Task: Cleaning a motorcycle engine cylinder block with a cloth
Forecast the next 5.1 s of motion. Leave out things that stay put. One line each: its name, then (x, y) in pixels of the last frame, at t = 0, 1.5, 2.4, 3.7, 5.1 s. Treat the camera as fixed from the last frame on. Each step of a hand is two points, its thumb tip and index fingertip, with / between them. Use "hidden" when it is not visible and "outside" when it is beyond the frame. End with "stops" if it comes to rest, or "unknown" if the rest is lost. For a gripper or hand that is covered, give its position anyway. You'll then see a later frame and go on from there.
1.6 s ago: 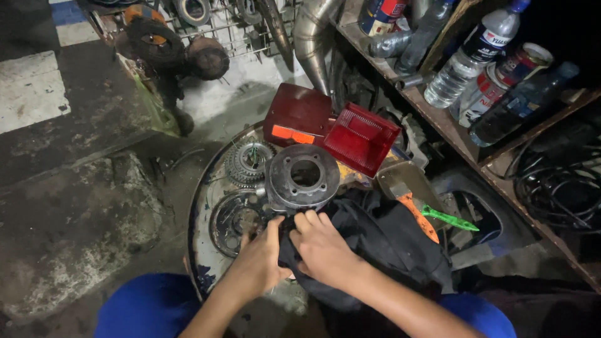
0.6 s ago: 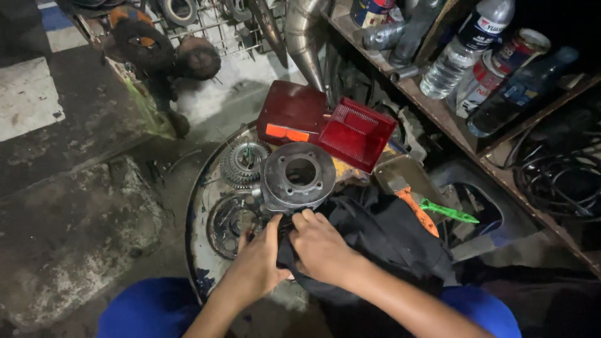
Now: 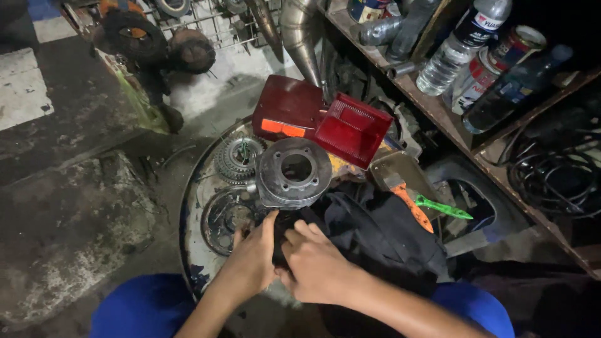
left hand: (277, 269)/(276, 212) (280, 275)/(259, 201) (270, 274)/(257, 206) (267, 270)/(259, 222) (248, 249)/(258, 219)
right hand: (277, 273)/(290, 255) (296, 287)/(269, 219) (293, 282)/(269, 222) (292, 282)/(270, 221) (293, 303)/(293, 247)

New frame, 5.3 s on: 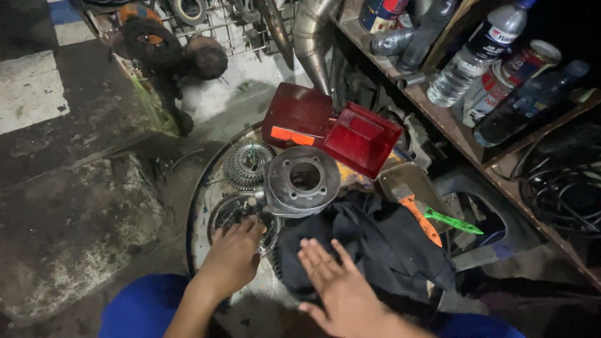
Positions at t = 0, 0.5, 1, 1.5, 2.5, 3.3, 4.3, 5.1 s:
black cloth: (366, 253) (367, 253) (367, 254) (373, 261) (373, 267) (365, 254) (372, 255) (372, 253)
left hand: (250, 255)/(262, 226) (248, 255)/(264, 230) (272, 239)/(271, 237) (287, 243)/(286, 228) (279, 248)/(276, 231) (247, 264)/(268, 240) (241, 261)/(265, 234) (258, 256)/(273, 240)
right hand: (299, 306)/(299, 253) (299, 321)/(298, 264) (308, 305)/(306, 252) (311, 287)/(317, 239) (359, 227)/(363, 232) (314, 294)/(301, 270) (328, 285)/(330, 272) (327, 287)/(332, 271)

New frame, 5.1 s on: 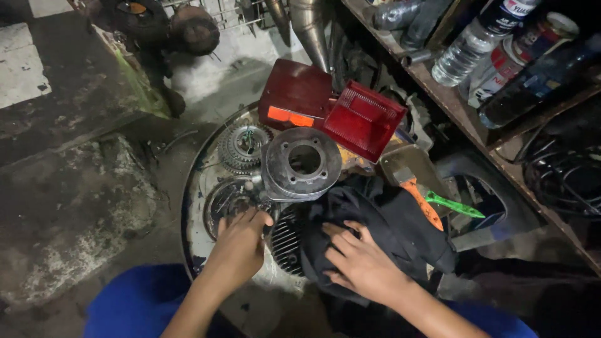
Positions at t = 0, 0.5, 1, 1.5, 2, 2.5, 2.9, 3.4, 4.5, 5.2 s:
left hand: (257, 241)/(272, 226) (250, 245)/(269, 228) (245, 246)/(269, 233) (250, 246)/(269, 227) (247, 248)/(269, 227) (244, 249)/(263, 219) (246, 246)/(268, 217) (242, 246)/(263, 220) (258, 250)/(272, 219) (252, 249)/(262, 224)
right hand: (327, 272)/(333, 257) (320, 281)/(301, 250) (332, 276)/(309, 250) (323, 285)/(301, 251) (326, 277)/(302, 254) (326, 280)/(308, 253) (328, 277)/(317, 255) (333, 273)/(317, 253) (334, 276)/(325, 253) (329, 274)/(323, 253)

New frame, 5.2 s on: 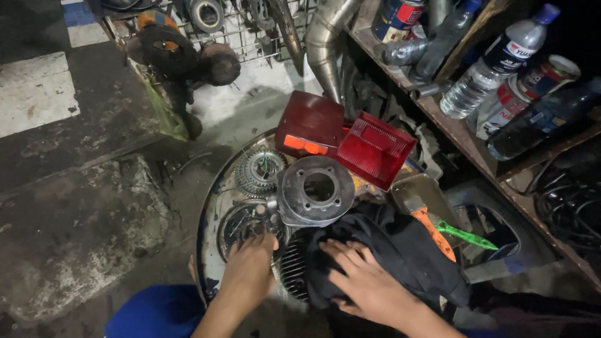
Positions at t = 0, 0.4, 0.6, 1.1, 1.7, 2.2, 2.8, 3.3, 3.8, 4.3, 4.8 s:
left hand: (265, 273)/(276, 248) (266, 271)/(281, 248) (268, 271)/(283, 250) (273, 273)/(287, 248) (277, 270)/(291, 256) (281, 266)/(290, 248) (293, 266)/(296, 241) (280, 270)/(293, 248) (275, 270)/(293, 246) (276, 267)/(294, 257) (271, 267)/(289, 255)
right hand: (341, 302)/(336, 279) (344, 305)/(325, 275) (343, 306)/(331, 280) (349, 300)/(331, 274) (348, 303)/(333, 279) (337, 301)/(313, 277) (330, 307)/(310, 277) (320, 306)/(309, 277) (343, 303)/(320, 272) (349, 312)/(323, 277) (323, 309)/(308, 284)

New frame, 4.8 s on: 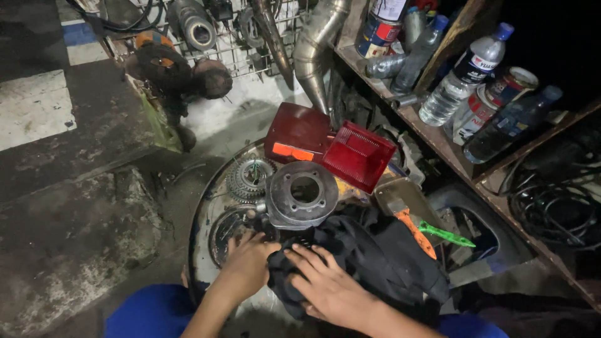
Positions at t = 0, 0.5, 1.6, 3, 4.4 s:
right hand: (309, 305)/(294, 281) (315, 304)/(296, 278) (332, 302)/(313, 271) (316, 284)/(308, 269) (314, 277)/(305, 257)

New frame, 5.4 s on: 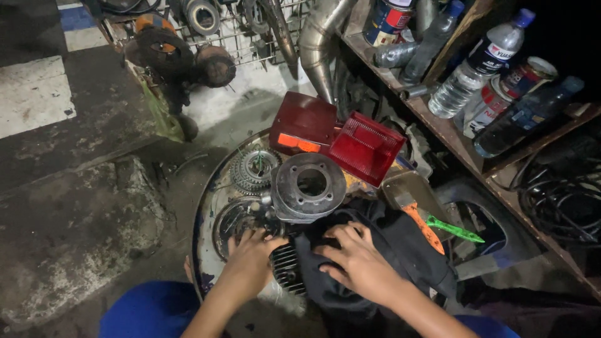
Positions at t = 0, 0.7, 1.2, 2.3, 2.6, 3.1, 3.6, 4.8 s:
left hand: (268, 266)/(289, 241) (269, 261)/(289, 249) (262, 256)/(287, 235) (272, 254)/(289, 235) (264, 256)/(289, 233) (270, 252)/(288, 238) (261, 257)/(288, 236) (272, 257)/(288, 239)
right hand: (321, 268)/(316, 251) (322, 270)/(314, 255) (309, 273)/(303, 256) (304, 283)/(301, 254) (309, 284)/(303, 259) (297, 285)/(291, 263) (305, 284)/(294, 258) (303, 281)/(292, 260)

